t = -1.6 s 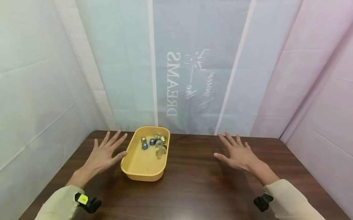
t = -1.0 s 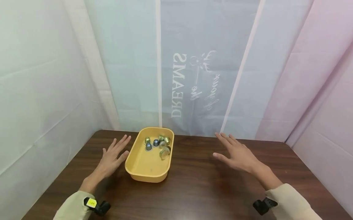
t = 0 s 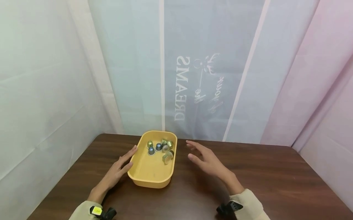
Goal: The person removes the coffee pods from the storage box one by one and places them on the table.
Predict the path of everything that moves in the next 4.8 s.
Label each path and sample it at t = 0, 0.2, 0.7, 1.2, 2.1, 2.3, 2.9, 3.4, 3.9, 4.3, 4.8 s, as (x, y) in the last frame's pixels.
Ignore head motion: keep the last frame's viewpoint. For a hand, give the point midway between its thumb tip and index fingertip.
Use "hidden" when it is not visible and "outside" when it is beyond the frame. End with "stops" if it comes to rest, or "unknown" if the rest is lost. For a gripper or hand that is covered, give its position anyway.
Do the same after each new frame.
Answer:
metallic coffee pod: (166, 158) (166, 158) (166, 158) (166, 158) (166, 158) (166, 158) (162, 162) (160, 162) (158, 163) (159, 160) (166, 149)
right hand: (190, 150) (186, 150) (180, 152) (171, 155) (167, 160) (167, 161) (165, 166) (162, 165) (161, 167) (161, 163) (167, 153)

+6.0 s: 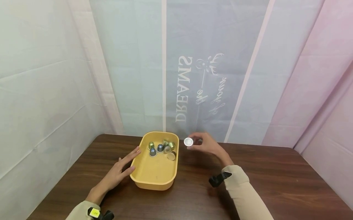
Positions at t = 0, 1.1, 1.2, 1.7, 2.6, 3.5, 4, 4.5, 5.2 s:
metallic coffee pod: (189, 142) (195, 148) stops
right hand: (190, 146) (195, 152) (195, 153) (195, 153) (194, 153) (193, 150) (181, 146) (173, 148) (171, 151)

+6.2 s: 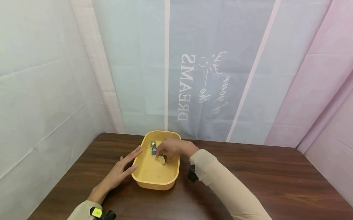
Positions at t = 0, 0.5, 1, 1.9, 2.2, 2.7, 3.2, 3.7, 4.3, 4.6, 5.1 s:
dark metallic coffee pod: (162, 159) (162, 162) (161, 161) (175, 142) (182, 140) (197, 139) (210, 143) (213, 149) (210, 151) (207, 153) (206, 152)
right hand: (165, 160) (163, 163) (163, 163) (176, 144) (183, 142) (199, 142) (211, 146) (215, 151) (211, 154) (209, 155) (208, 155)

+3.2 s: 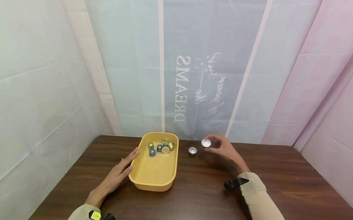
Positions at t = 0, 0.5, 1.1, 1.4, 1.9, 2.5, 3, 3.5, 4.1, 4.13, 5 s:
dark metallic coffee pod: (206, 144) (210, 149) (206, 152) (204, 153) stops
right hand: (208, 146) (212, 151) (208, 154) (206, 155) (205, 155) (205, 155) (207, 151) (205, 146) (196, 145) (195, 145) (164, 150)

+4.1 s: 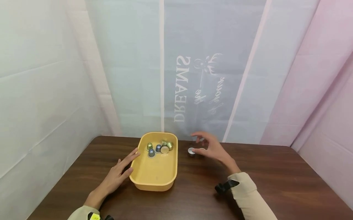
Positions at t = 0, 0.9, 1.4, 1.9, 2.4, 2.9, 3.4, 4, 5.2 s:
blue coffee pod: (151, 153) (151, 153) (151, 153) (151, 153) (151, 153) (149, 158) (152, 161) (152, 164) (154, 162)
right hand: (194, 145) (164, 150) (158, 149) (153, 154) (153, 155) (153, 159) (155, 164) (154, 168) (155, 165)

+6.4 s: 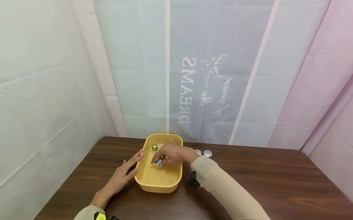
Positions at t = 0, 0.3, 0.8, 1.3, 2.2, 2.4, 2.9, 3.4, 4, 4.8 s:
blue coffee pod: (158, 162) (159, 157) (160, 152) (169, 145) (201, 139) (209, 141) (221, 148) (221, 152) (219, 156) (218, 156)
right hand: (158, 167) (159, 162) (161, 155) (171, 147) (205, 142) (213, 144) (225, 150) (225, 155) (223, 158) (222, 157)

